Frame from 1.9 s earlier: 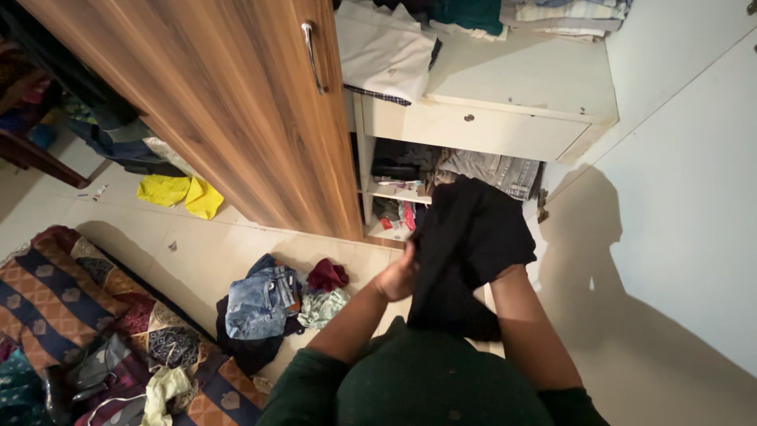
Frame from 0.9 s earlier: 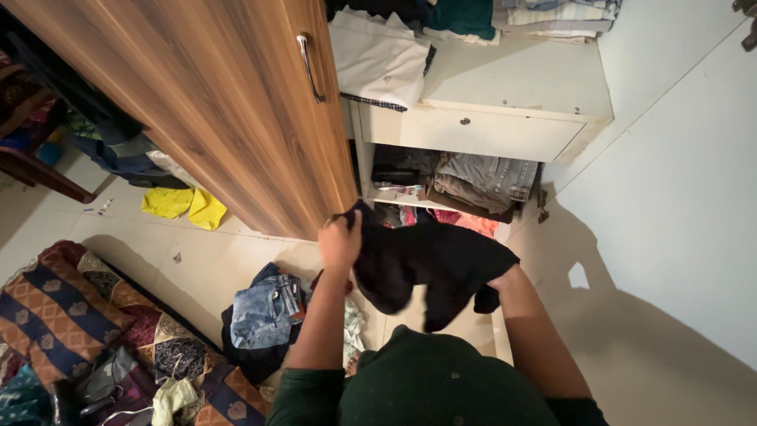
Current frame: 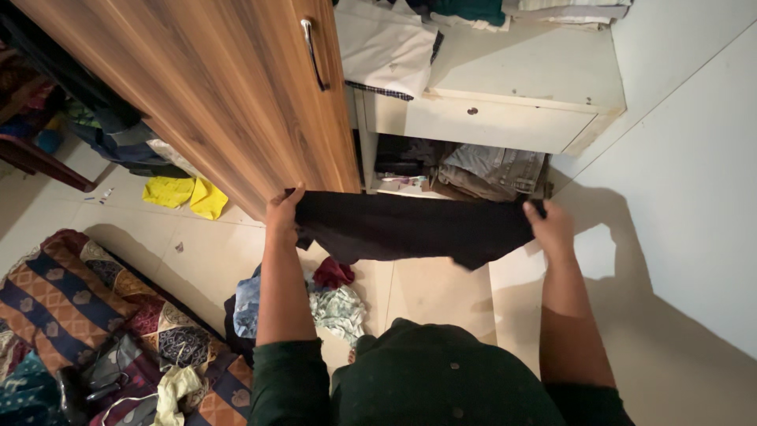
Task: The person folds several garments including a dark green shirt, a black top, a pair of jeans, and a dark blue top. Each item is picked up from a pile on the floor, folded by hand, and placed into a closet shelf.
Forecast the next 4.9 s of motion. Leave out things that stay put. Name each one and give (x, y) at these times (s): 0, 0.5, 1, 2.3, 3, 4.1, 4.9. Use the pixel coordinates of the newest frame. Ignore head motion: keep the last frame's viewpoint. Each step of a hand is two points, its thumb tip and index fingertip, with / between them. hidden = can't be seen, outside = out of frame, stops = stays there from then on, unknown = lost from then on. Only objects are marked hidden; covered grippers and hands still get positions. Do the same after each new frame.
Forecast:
black top: (416, 227) (433, 217) (439, 204) (422, 229) (423, 225) (514, 178) (553, 13)
left hand: (300, 184)/(302, 192) (318, 185)/(310, 168) (314, 178)/(311, 171) (434, 181)/(429, 155) (439, 177)/(441, 162) (453, 115)/(450, 103) (551, 68)/(562, 58)
right hand: (526, 206)/(534, 206) (549, 197)/(558, 167) (574, 180)/(586, 172) (437, 162)/(436, 158) (444, 196)/(441, 159) (606, 124)/(604, 125) (642, 53)/(646, 47)

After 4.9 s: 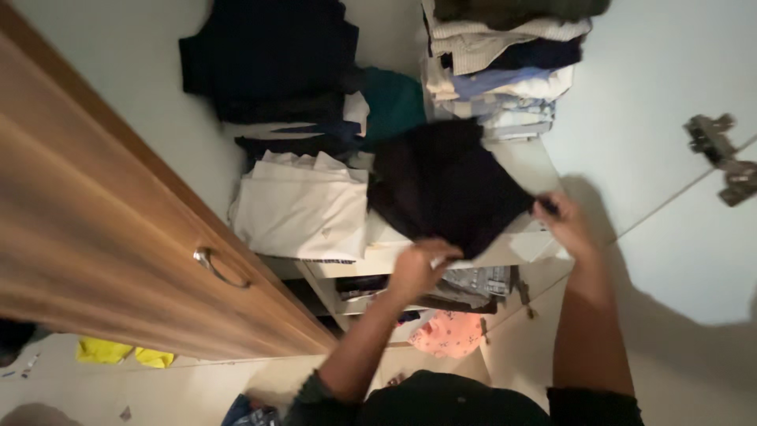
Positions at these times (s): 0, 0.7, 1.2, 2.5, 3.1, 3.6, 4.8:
black top: (445, 187) (457, 173) (464, 182) (460, 195) (462, 200) (459, 190) (457, 190)
left hand: (452, 259)/(460, 250) (407, 234)/(425, 205) (397, 229)/(405, 192) (385, 219)/(370, 216) (397, 188)/(390, 191) (379, 201)/(368, 201) (438, 251)/(449, 223)
right hand: (538, 205)/(540, 197) (444, 229)/(438, 204) (449, 217)/(444, 200) (393, 211)/(405, 203) (449, 180)/(448, 178) (429, 186)/(425, 181) (541, 224)/(524, 203)

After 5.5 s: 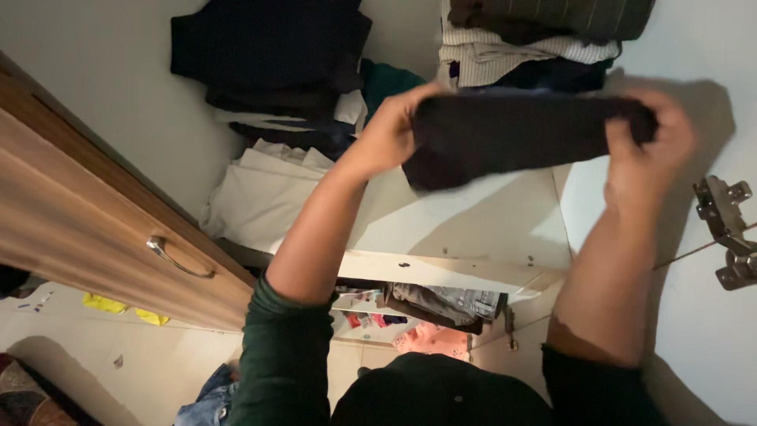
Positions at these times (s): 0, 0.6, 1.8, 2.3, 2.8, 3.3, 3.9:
black top: (515, 134) (456, 218) (436, 230) (428, 232) (417, 92) (397, 91) (402, 103)
left hand: (438, 137)/(452, 111) (405, 237)/(411, 216) (419, 246)/(397, 236) (420, 241)/(404, 199) (399, 115)/(399, 48) (401, 157)/(399, 128) (420, 196)/(408, 170)
right hand: (609, 128)/(629, 109) (522, 217)/(521, 199) (439, 224)/(453, 194) (432, 224)/(449, 186) (428, 112)/(445, 59) (401, 100)/(410, 70) (374, 115)/(378, 83)

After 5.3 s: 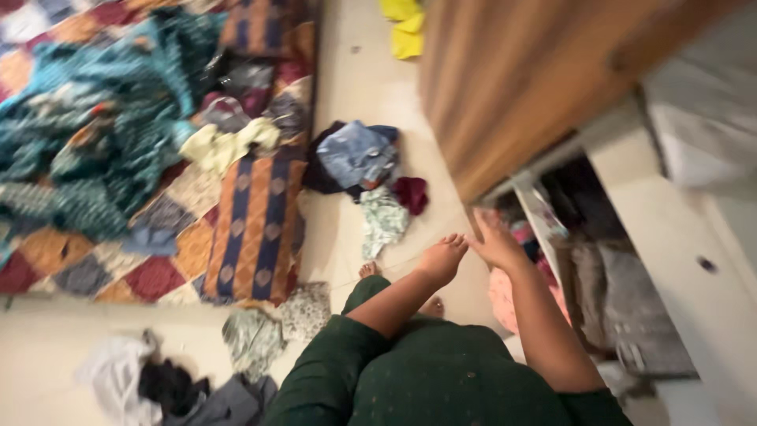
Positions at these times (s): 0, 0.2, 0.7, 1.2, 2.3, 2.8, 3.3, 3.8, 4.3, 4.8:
light blue faded jeans: (357, 154) (357, 154) (357, 154) (357, 154) (357, 154) (361, 145) (383, 137) (405, 175) (433, 244) (545, 295)
left hand: (452, 257)/(467, 240) (400, 256)/(409, 247) (358, 223)/(354, 229) (354, 221)/(349, 207) (352, 206)/(343, 180) (352, 195)/(352, 189) (369, 195)/(371, 188) (410, 165)/(397, 175) (459, 245)/(484, 225) (543, 236)/(594, 204)
right hand: (466, 238)/(479, 208) (411, 239)/(414, 217) (369, 237)/(373, 229) (371, 209)/(377, 209) (370, 184)/(380, 184) (353, 176)/(371, 164) (373, 175)/(393, 165) (437, 194)/(448, 196) (512, 272)/(544, 276) (648, 369)/(686, 368)

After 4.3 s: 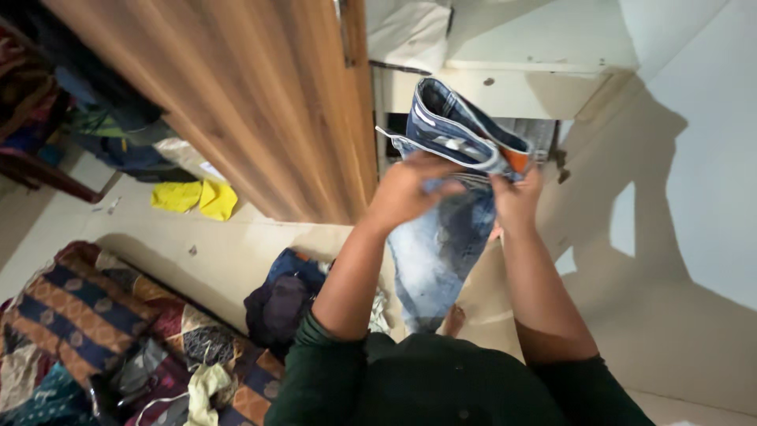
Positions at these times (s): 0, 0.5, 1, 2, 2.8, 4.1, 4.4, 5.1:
light blue faded jeans: (447, 201) (519, 142) (553, 112) outside outside (524, 67) (526, 70) (571, 48)
left hand: (454, 186)/(446, 160) (464, 140)/(457, 97) (529, 85)/(540, 46) outside (525, 52)/(499, 43) (501, 179)/(505, 180) (509, 204)/(510, 196) (586, 185)/(596, 201)
right hand: (486, 168)/(499, 145) (592, 103)/(597, 83) (587, 122)/(592, 108) outside (578, 26)/(585, 6) (541, 165)/(539, 158) (541, 185)/(544, 163) (637, 173)/(625, 150)

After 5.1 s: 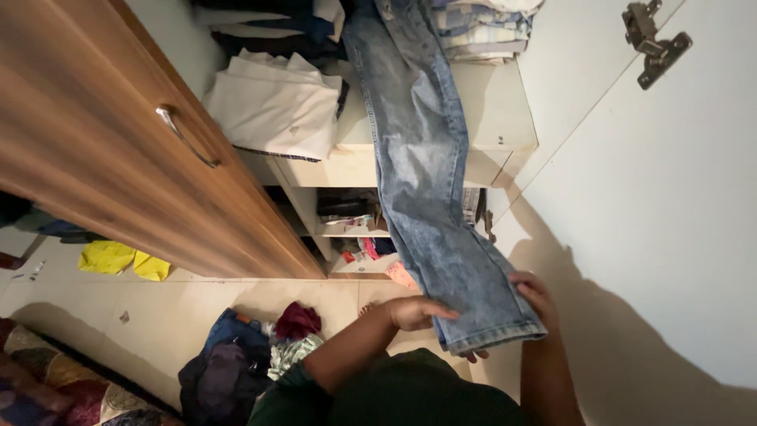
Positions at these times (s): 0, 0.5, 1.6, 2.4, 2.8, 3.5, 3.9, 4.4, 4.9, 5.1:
light blue faded jeans: (423, 172) (405, 101) (416, 40) (439, 120) (460, 162) (484, 155) (482, 148) (486, 163) (482, 176) (474, 148)
left hand: (455, 311)/(477, 316) (361, 146)/(426, 175) (398, 155)/(412, 116) (413, 247)/(429, 218) (379, 129)/(365, 75) (481, 63)/(494, 33) (468, 95)/(471, 79) (449, 144)/(464, 122) (489, 147)/(498, 112) (428, 171)/(460, 175)
right hand: (508, 293)/(503, 259) (487, 130)/(491, 116) (455, 160)/(448, 105) (507, 229)/(502, 212) (540, 279)/(530, 263) (592, 274)/(563, 237) (593, 260)/(567, 224) (570, 271)/(550, 248) (570, 280)/(549, 262) (585, 228)/(572, 209)

